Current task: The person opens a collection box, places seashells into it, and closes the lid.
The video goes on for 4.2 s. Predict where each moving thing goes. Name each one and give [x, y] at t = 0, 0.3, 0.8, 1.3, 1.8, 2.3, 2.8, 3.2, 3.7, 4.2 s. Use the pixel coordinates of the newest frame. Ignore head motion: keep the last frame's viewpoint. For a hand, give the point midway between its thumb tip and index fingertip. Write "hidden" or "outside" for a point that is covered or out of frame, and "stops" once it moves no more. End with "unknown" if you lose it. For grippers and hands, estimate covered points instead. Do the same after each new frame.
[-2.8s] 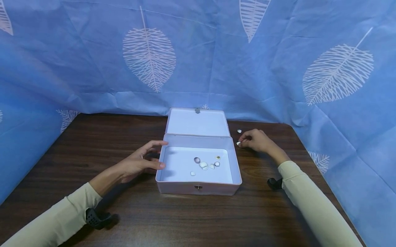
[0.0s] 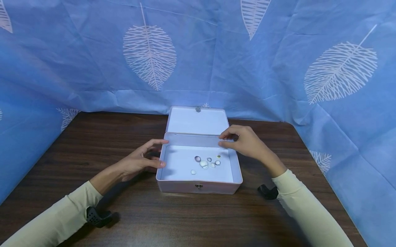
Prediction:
right hand: [224, 141] [235, 136] [248, 130] [248, 131] stops

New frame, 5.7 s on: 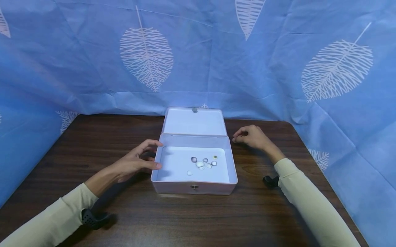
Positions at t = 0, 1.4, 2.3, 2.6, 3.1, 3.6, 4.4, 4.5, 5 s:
pink hinged tin box: [194, 161] [169, 160] [165, 161] stops
small white and purple seashell: [205, 161] [183, 160] [179, 160] stops
small white seashell with dark edge: hidden [213, 134] [213, 134] [212, 134] [211, 135] [209, 129] [189, 138] [188, 148] [179, 154]
left hand: [166, 155] [141, 155] [136, 154] [136, 155] [136, 154] [136, 154] [136, 154] [136, 154] [135, 150]
right hand: [238, 138] [235, 142] [220, 136] [217, 134] [216, 136] [213, 131] [193, 140] [193, 141] [199, 134]

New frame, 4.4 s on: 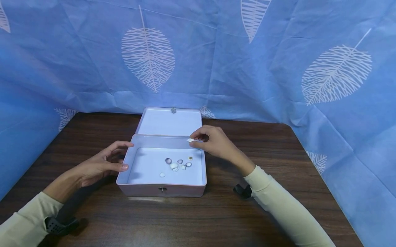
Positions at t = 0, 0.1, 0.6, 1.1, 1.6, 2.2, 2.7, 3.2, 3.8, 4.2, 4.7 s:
pink hinged tin box: [165, 162] [165, 162] [165, 162] [165, 162] [165, 162] [168, 161] [173, 157] [177, 152] [182, 145] stops
small white and purple seashell: [180, 162] [180, 162] [180, 162] [180, 162] [180, 162] [183, 161] [186, 160] [189, 156] [192, 149] stops
small white seashell with dark edge: [190, 140] [189, 150] [180, 156] [180, 156] [180, 156] [182, 155] [185, 155] [188, 151] [192, 145] stops
left hand: [136, 155] [136, 155] [135, 152] [132, 134] [141, 129] [145, 128] [149, 124] [152, 119] [154, 114] [153, 109] [150, 107]
right hand: [195, 142] [195, 142] [201, 135] [207, 128] [206, 129] [208, 126] [213, 122] [217, 118] [222, 115] [222, 115] [228, 108]

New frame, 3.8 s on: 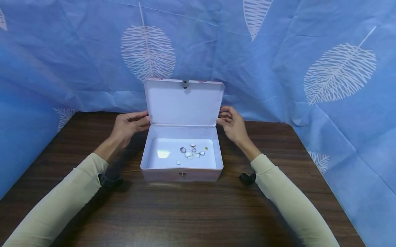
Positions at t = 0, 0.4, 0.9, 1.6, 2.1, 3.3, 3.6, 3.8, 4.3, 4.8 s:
left hand: [154, 114] [153, 109] [150, 107] [153, 112] [156, 125] [155, 127] [174, 139] [182, 147] [182, 147] unknown
right hand: [223, 115] [224, 115] [230, 108] [228, 114] [228, 126] [225, 131] [205, 145] [196, 150] [192, 150] unknown

